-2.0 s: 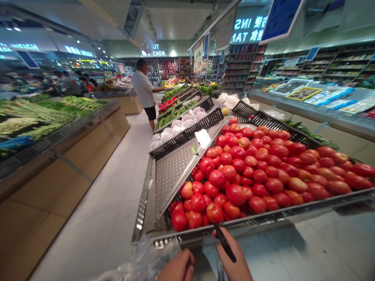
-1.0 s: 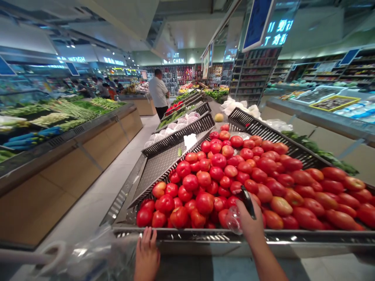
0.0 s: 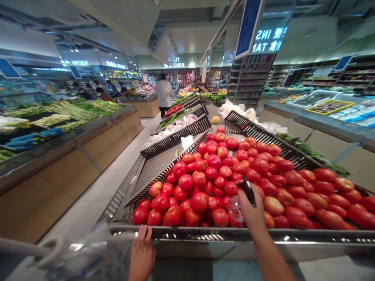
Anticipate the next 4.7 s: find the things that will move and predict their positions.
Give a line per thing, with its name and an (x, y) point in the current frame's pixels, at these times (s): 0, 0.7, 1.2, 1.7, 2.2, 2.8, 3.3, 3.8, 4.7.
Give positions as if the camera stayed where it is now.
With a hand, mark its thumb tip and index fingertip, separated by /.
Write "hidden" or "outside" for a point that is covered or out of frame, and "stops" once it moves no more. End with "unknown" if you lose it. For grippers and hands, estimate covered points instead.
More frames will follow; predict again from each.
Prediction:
clear spray bottle with black nozzle: (242, 201) (209, 252) (203, 267) (207, 273) (247, 263) (275, 232) (283, 224) (294, 216) (299, 230)
left hand: (151, 244)/(150, 227) (150, 245)/(150, 228) (149, 245)/(150, 228) (150, 243)/(150, 227) (184, 246)/(191, 233) (201, 241)/(203, 226) (203, 245)/(203, 227) (202, 245)/(203, 227) (205, 243)/(206, 227)
right hand: (238, 189)/(238, 185) (203, 241)/(200, 234) (199, 253)/(197, 250) (203, 256)/(201, 257) (239, 241)/(236, 237) (269, 219)/(261, 212) (277, 208)/(270, 204) (286, 202)/(282, 197) (289, 216)/(281, 210)

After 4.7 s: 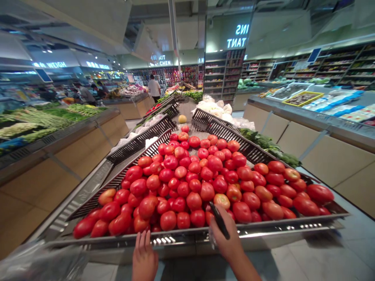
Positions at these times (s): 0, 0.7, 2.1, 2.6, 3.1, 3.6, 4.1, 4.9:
clear spray bottle with black nozzle: (217, 229) (258, 234) (299, 256) (319, 261) (320, 258) (288, 256) (250, 260) (237, 253)
right hand: (211, 216)/(209, 210) (254, 217)/(256, 213) (299, 238)/(297, 234) (315, 241)/(317, 242) (318, 241)/(317, 236) (282, 237)/(278, 230) (244, 244)/(239, 241) (232, 237)/(229, 229)

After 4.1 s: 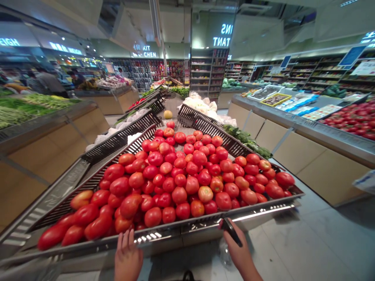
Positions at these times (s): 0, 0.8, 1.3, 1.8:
clear spray bottle with black nozzle: (228, 242) (217, 237) (219, 214) (210, 233)
right hand: (223, 228)/(220, 227) (213, 224)/(210, 217) (216, 202)/(219, 196) (209, 216)/(212, 208)

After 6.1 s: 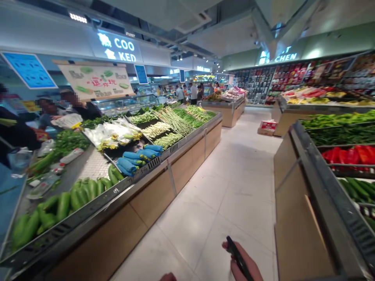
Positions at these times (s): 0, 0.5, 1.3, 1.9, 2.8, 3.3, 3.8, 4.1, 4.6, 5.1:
clear spray bottle with black nozzle: hidden (198, 162) (186, 135) (179, 132) (171, 126) (175, 134) (187, 134) (193, 134) (207, 130) (210, 126)

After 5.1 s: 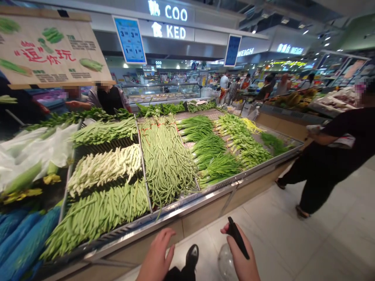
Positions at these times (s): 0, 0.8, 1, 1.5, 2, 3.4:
clear spray bottle with black nozzle: (232, 251) (240, 192) (246, 184) (254, 177) (255, 173) (251, 174)
left hand: (173, 245)/(177, 234) (205, 194)/(208, 189) (209, 193)/(211, 187) (218, 195)/(216, 186) (217, 195)/(215, 186) (218, 197)/(214, 188)
right hand: (228, 234)/(224, 230) (237, 181)/(234, 182) (241, 176)/(239, 178) (248, 170)/(244, 171) (248, 165)/(245, 166) (244, 169)/(238, 167)

